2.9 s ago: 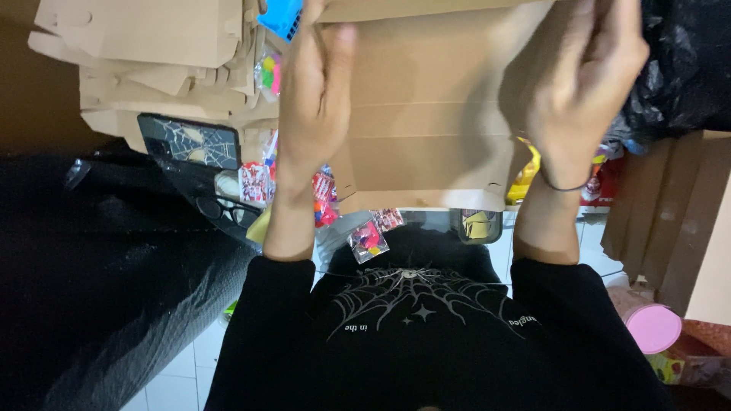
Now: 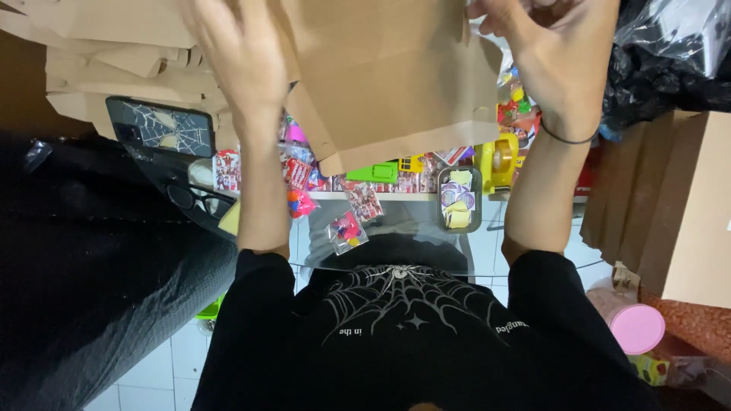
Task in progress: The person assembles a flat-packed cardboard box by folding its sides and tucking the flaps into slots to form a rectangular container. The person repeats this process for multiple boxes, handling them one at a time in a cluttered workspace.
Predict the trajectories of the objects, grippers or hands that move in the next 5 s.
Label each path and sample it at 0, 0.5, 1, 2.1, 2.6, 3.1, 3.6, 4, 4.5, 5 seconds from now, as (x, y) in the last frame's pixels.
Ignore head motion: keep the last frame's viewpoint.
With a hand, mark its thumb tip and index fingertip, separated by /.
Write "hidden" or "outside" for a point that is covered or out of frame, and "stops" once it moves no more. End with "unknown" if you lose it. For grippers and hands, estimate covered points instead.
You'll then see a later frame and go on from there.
brown cardboard folding box: (388, 71) (388, 60) (395, 68) (400, 77) (400, 77) (399, 78) (399, 82) stops
left hand: outside (471, 76)/(452, 54) (433, 42)/(443, 33) (439, 59)/(446, 52) (439, 51)/(438, 33) (437, 47)/(435, 39) (436, 49)/(435, 40) (439, 55)/(438, 46) (438, 51)/(439, 43) (444, 56)/(443, 42)
right hand: outside/(491, 4) outside/(504, 17) (471, 17)/(480, 20) (468, 10)/(467, 24) (459, 8)/(463, 26) (455, 10)/(459, 26) (454, 22)/(464, 22) (458, 41)/(469, 34) (458, 32)/(460, 40) (454, 42)/(463, 43)

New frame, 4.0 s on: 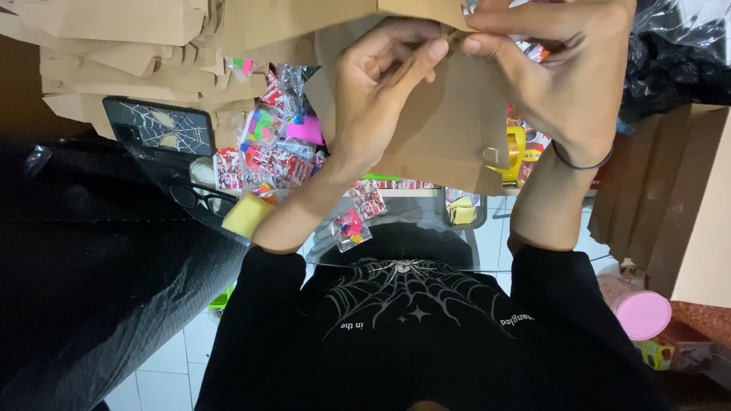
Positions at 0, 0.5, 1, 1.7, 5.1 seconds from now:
brown cardboard folding box: (400, 78) (397, 79) (401, 79) (394, 77) (365, 52)
left hand: (440, 48)/(439, 37) (438, 44)/(439, 34) (445, 49)/(443, 33) (437, 44)/(439, 53) (472, 45)/(434, 35)
right hand: (460, 32)/(471, 23) (460, 23)/(462, 31) (455, 34)/(465, 34) (428, 39)/(458, 30) unknown

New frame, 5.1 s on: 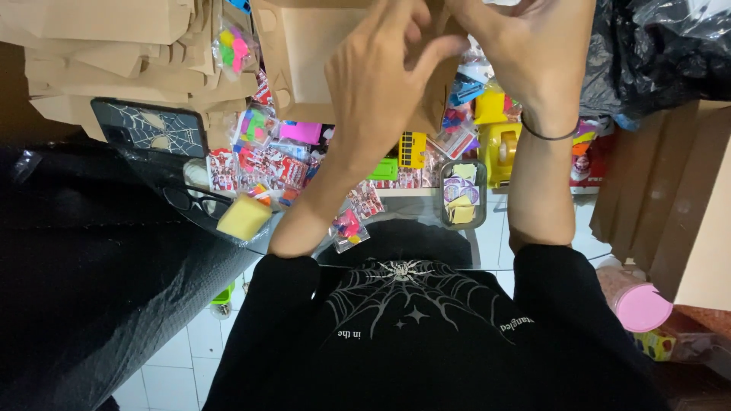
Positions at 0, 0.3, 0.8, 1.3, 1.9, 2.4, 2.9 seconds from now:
left hand: (463, 42)/(423, 32) (427, 9)/(421, 16) (432, 12)/(429, 9) (433, 16)/(435, 13) (433, 8)/(436, 13) (446, 22)/outside (454, 35)/outside

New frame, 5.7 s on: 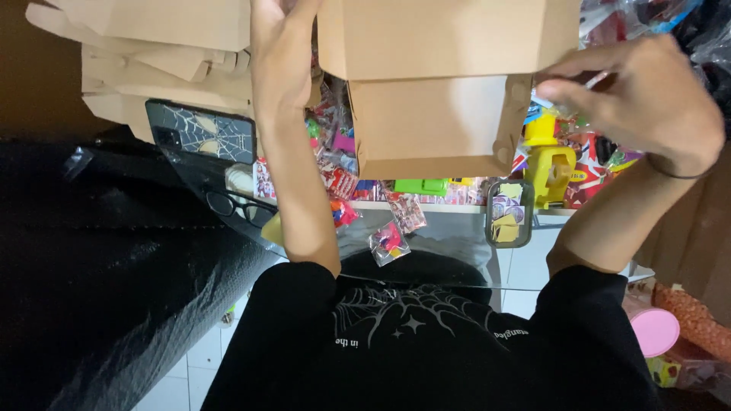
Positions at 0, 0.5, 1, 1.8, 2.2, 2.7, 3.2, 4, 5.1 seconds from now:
brown cardboard folding box: (434, 78) (440, 86) (459, 81) (521, 65) (522, 67) (502, 69) (485, 75) (487, 72) (468, 67)
right hand: (536, 91)/(548, 79) outside outside outside outside outside outside/(727, 27) outside outside

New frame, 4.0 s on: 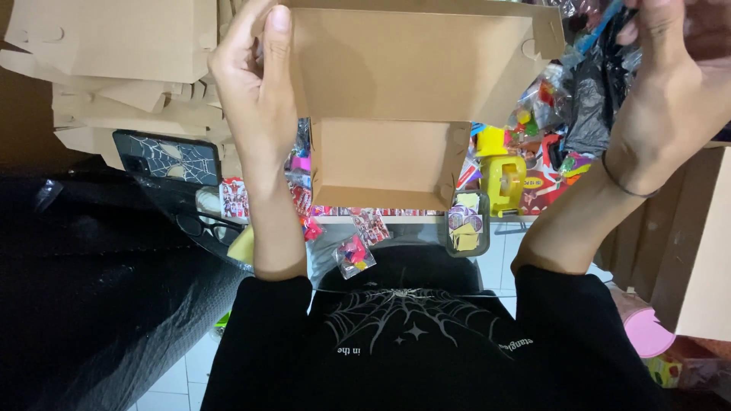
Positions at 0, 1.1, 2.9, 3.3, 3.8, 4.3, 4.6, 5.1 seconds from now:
brown cardboard folding box: (397, 112) (381, 107) (402, 127) (397, 118) (394, 122) (394, 123) (387, 126) (385, 122)
left hand: (278, 9)/(301, 2) (266, 11)/(276, 38) (305, 29)/(311, 28) (296, 23)/(289, 13) (464, 81)/(454, 46) (462, 81)/(466, 66) (440, 69)/(445, 58) (437, 71)/(438, 64)
right hand: outside/(640, 18) (677, 2)/(643, 20) (543, 9)/(522, 40) (505, 11)/(550, 59) (493, 41)/(511, 49) (488, 68)/(507, 36) (479, 67)/(545, 65) (499, 59)/(508, 53)

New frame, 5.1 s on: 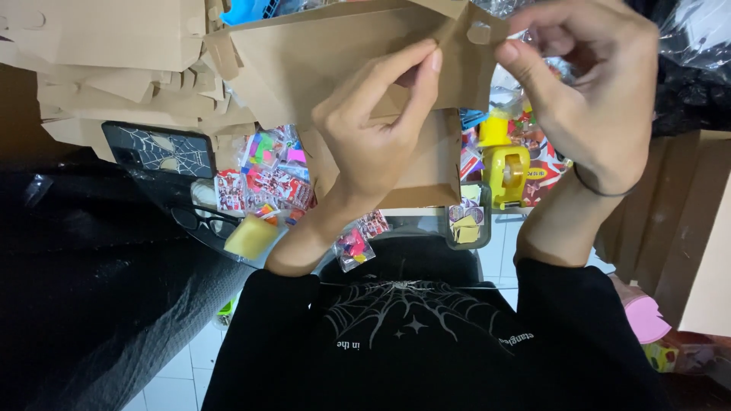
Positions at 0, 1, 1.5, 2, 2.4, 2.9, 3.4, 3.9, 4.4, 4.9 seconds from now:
left hand: (432, 56)/(432, 48) (448, 71)/(450, 57) (448, 73)/(449, 66) (458, 80)/(456, 53) (448, 74)/(447, 42) (447, 74)/(444, 39) (444, 76)/(448, 56) (434, 67)/(434, 62) (447, 73)/(446, 63) (439, 76)/(391, 41)
right hand: (500, 42)/(510, 35) (480, 29)/(488, 58) (475, 30)/(480, 50) (477, 36)/(483, 56) (476, 59)/(474, 40) (474, 35)/(481, 40) (464, 63)/(473, 49) (454, 63)/(465, 56) (450, 76)/(461, 51) (456, 80)/(484, 18)

